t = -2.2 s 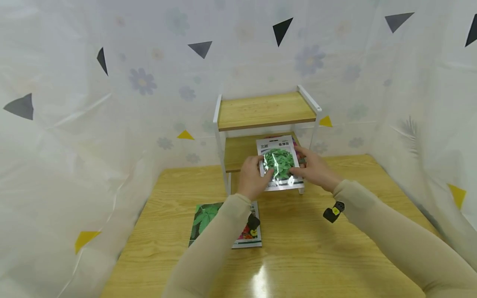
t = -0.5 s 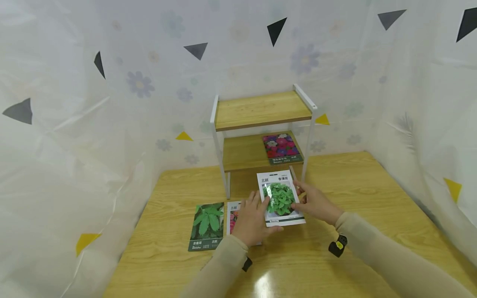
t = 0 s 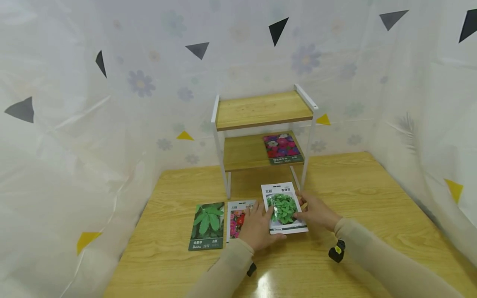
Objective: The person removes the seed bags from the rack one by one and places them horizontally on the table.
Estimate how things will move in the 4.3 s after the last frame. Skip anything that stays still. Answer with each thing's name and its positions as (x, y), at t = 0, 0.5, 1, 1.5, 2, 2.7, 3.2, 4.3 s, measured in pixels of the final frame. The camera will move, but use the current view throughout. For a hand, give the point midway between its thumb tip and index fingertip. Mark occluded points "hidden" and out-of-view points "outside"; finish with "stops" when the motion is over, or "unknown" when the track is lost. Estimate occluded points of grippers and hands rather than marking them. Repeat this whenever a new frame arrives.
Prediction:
white seed bag with green herb picture: (284, 208) (283, 216) (283, 219) stops
left hand: (281, 221) (281, 228) (281, 231) (281, 232) (280, 232) (280, 231) (277, 199) (273, 153)
right hand: (296, 203) (294, 212) (293, 214) (293, 215) (293, 216) (293, 215) (295, 200) (282, 148)

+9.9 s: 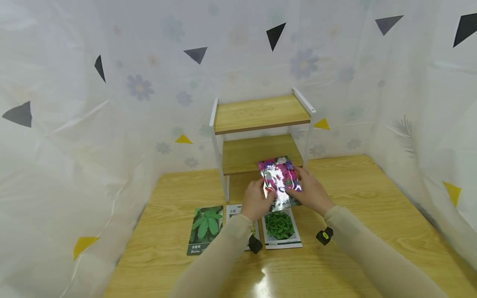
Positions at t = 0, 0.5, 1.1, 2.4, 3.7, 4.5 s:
seed bag with pink and purple flowers: (280, 183) (289, 188) (303, 197) (316, 219) stops
left hand: (271, 184) (284, 195) (298, 213) (315, 234) stops
right hand: (292, 178) (301, 181) (318, 187) (326, 213) stops

